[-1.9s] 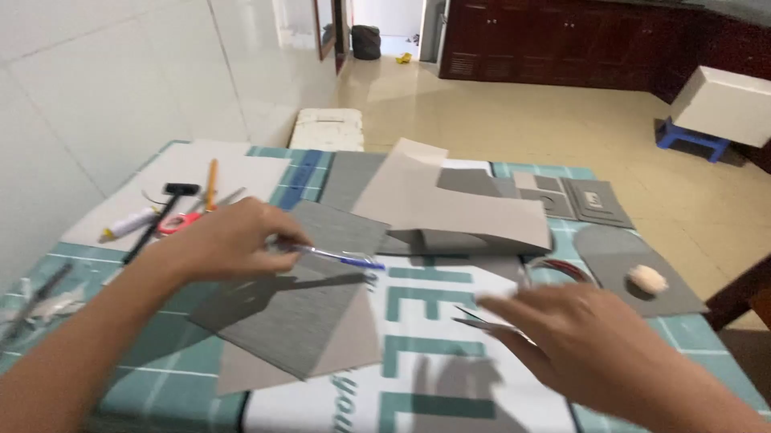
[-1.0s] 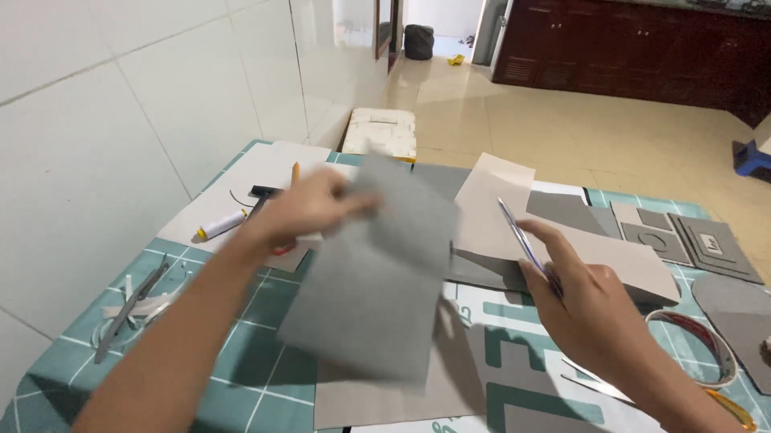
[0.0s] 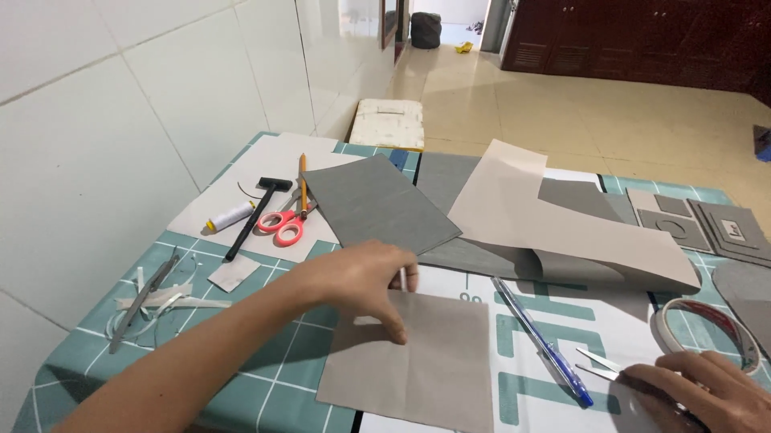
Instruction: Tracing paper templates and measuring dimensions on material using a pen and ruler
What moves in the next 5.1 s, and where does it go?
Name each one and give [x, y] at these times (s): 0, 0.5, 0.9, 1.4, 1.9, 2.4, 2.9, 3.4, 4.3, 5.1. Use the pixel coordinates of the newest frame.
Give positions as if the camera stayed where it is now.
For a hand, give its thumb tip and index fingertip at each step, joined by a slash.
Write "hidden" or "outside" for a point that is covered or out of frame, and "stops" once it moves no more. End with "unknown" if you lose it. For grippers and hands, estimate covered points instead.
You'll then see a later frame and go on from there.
blue ballpoint pen: [543, 343] [543, 343] [521, 325] [555, 293] [587, 277] [640, 257] [630, 285] [537, 352] [623, 326] [662, 406]
beige creased card: [407, 361] [438, 365] [413, 366] [388, 366] [391, 355] stops
L-shaped pale pink tracing paper: [538, 220] [538, 220] [538, 220] [538, 220] [538, 220] [538, 220] [507, 233] [498, 259] [512, 276] [522, 277]
gold-handled scissors: [651, 387] [654, 369] [715, 404] stops
left hand: [402, 344]/[407, 296] [438, 311]/[436, 303] [430, 320]/[430, 314] [404, 322]/[406, 313] [412, 289]/[407, 292] [419, 271]/[418, 273] [463, 270]/[454, 270] [480, 240]/[473, 218] [491, 313]/[500, 246] [524, 397]/[531, 391]
right hand: [647, 401]/[621, 372] [666, 393]/[639, 357] [533, 338]/[547, 324] [547, 311]/[549, 315] [580, 297]/[625, 204] [607, 263]/[598, 237] [639, 286]/[590, 260] [544, 346]/[523, 340] [559, 290]/[568, 321] [565, 367]/[597, 400]

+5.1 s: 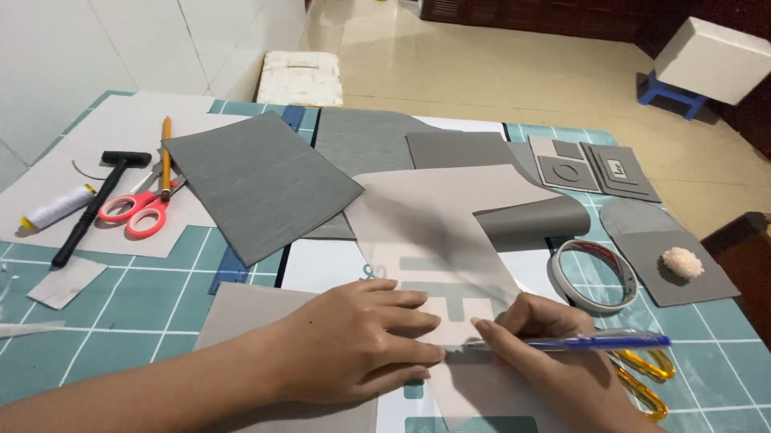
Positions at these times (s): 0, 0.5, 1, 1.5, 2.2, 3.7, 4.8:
blue ballpoint pen: [560, 344] [553, 343] [553, 342] [574, 366] [589, 360] [603, 384] [611, 374]
right hand: [475, 324]/[505, 352] [471, 329]/[483, 347] [471, 328]/[486, 354] [484, 336]/[503, 350] [506, 323]/[521, 358] [508, 346]/[523, 384] [525, 329]/[535, 370]

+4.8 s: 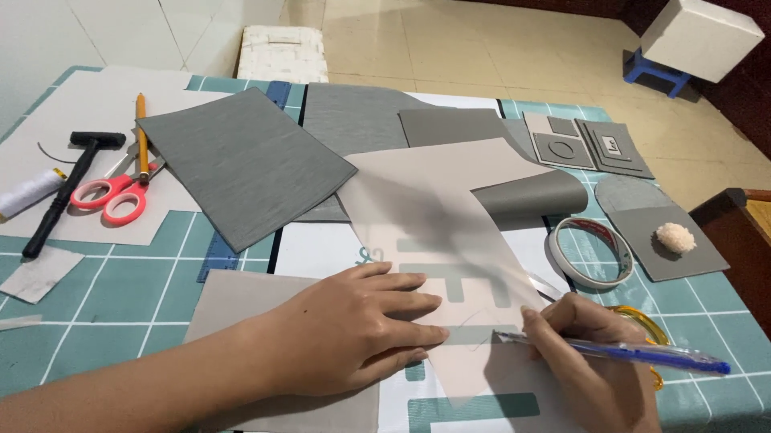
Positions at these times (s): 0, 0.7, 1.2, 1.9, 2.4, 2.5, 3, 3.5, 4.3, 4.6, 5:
blue ballpoint pen: [612, 351] [589, 315] [579, 310] [578, 307] [589, 303] [578, 305] [606, 304] [599, 359] [588, 339] [588, 355] [579, 359]
right hand: [526, 309]/[536, 349] [489, 291]/[505, 313] [492, 292]/[508, 324] [486, 293]/[501, 324] [500, 294]/[519, 337] [488, 292]/[504, 328] [516, 288]/[534, 324] [495, 353]/[524, 358] [511, 312]/[520, 325] [501, 330]/[511, 350] [495, 337]/[508, 355]

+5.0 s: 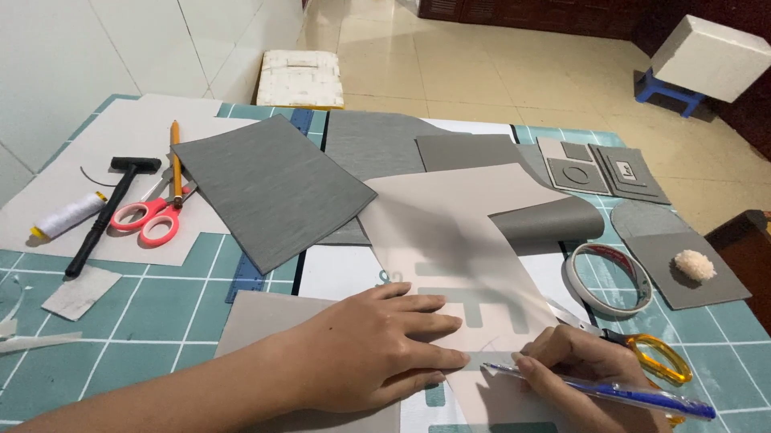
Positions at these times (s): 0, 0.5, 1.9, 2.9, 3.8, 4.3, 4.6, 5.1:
blue ballpoint pen: [600, 388] [597, 386] [584, 334] [562, 326] [568, 331] [590, 326] stops
left hand: [441, 380]/[462, 367] [441, 378]/[464, 366] [437, 402]/[459, 390] [441, 395]/[458, 385] stops
right hand: [514, 364]/[527, 383] [514, 358]/[521, 375] [504, 320]/[509, 323] [487, 308]/[503, 337] [497, 312]/[526, 348] [522, 307]/[539, 347] [523, 299]/[535, 338] [521, 303]/[537, 341]

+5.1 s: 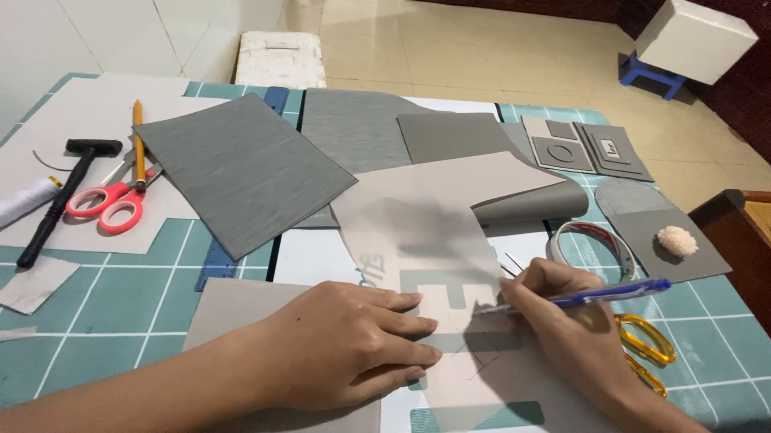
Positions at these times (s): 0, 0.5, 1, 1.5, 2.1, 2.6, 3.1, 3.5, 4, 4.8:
blue ballpoint pen: [573, 298] [547, 312] [556, 307] [573, 302] [560, 302] [561, 308] [566, 310] [560, 311] [558, 311] [560, 322]
right hand: [504, 281]/[520, 319] [471, 295]/[482, 311] [484, 284]/[494, 314] [503, 277]/[512, 314] [489, 279]/[500, 309] [484, 288]/[504, 323] [492, 284]/[507, 318] [489, 283]/[506, 321] [480, 285]/[499, 318] [480, 293]/[501, 319]

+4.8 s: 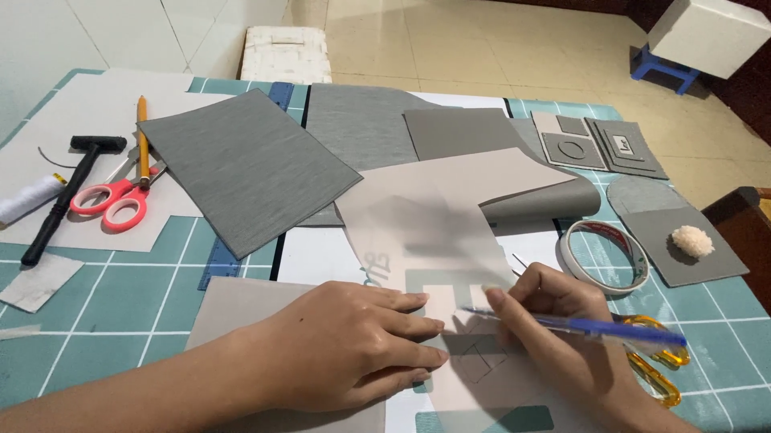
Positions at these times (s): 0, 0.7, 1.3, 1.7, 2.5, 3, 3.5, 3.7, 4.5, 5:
blue ballpoint pen: [571, 325] [599, 359] [595, 368] [612, 357] [607, 337] [615, 335] [605, 337] [618, 338] [609, 372] [602, 378]
right hand: [488, 293]/[510, 321] [502, 330]/[516, 360] [495, 340]/[507, 367] [513, 330]/[526, 354] [519, 314]/[523, 329] [527, 307]/[538, 334] [518, 310]/[530, 341] [525, 313]/[541, 345] [519, 325]/[526, 344] [510, 329]/[517, 357]

